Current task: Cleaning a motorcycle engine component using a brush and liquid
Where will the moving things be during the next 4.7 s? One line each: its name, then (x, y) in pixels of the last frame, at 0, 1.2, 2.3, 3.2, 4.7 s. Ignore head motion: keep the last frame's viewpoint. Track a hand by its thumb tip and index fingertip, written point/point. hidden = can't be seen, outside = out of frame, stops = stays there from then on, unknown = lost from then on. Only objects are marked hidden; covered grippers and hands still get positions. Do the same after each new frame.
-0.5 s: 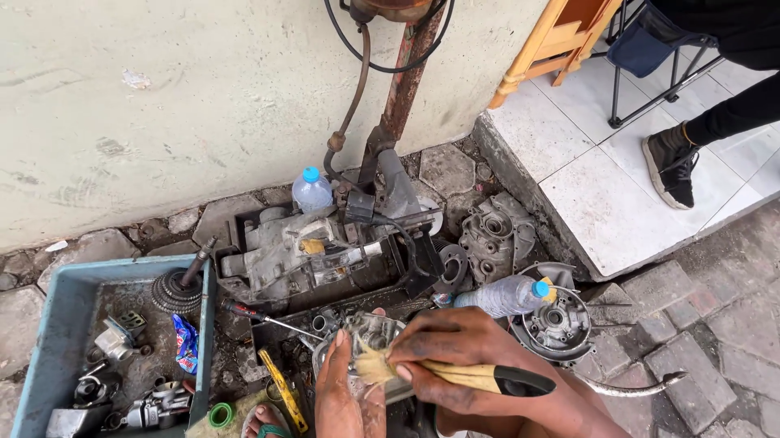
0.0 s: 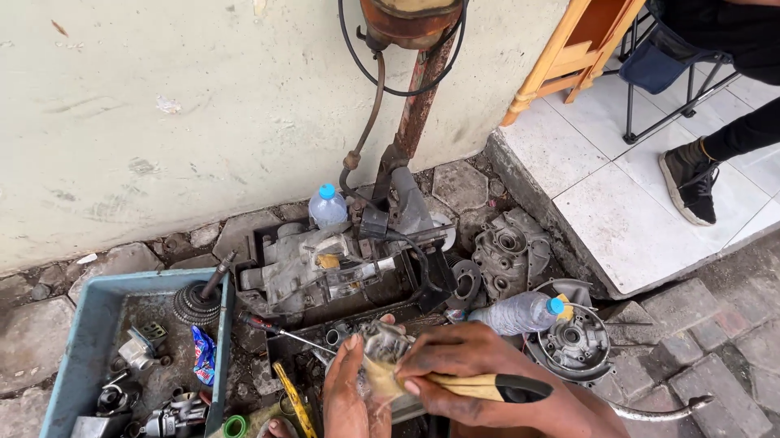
paintbrush with yellow and black handle: (461, 386) (415, 344) (429, 406) (440, 407) (434, 341)
small grey metal carburetor body: (383, 349) (361, 317) (378, 347) (386, 358) (343, 350)
left hand: (357, 335)/(377, 321) (343, 332)/(332, 315) (361, 339)/(374, 322) (361, 333)/(397, 344) (320, 332)/(348, 325)
right hand: (411, 380)/(396, 377) (375, 333)/(368, 326) (408, 393)/(404, 388) (413, 392)/(405, 387) (390, 348)/(379, 344)

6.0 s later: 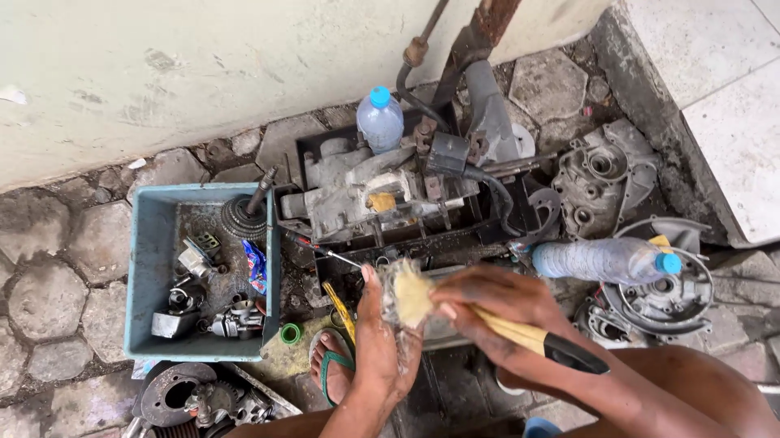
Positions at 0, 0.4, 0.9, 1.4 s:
paintbrush with yellow and black handle: (502, 326) (467, 377) (463, 371) (473, 357)
small grey metal carburetor body: (397, 292) (396, 288) (391, 293) (381, 282)
left hand: (365, 274)/(411, 273) (358, 271)/(396, 264) (353, 280)/(412, 278) (341, 268)/(395, 264)
right hand: (443, 325)/(428, 316) (421, 360)/(412, 361) (421, 356)/(408, 351) (425, 347)/(412, 340)

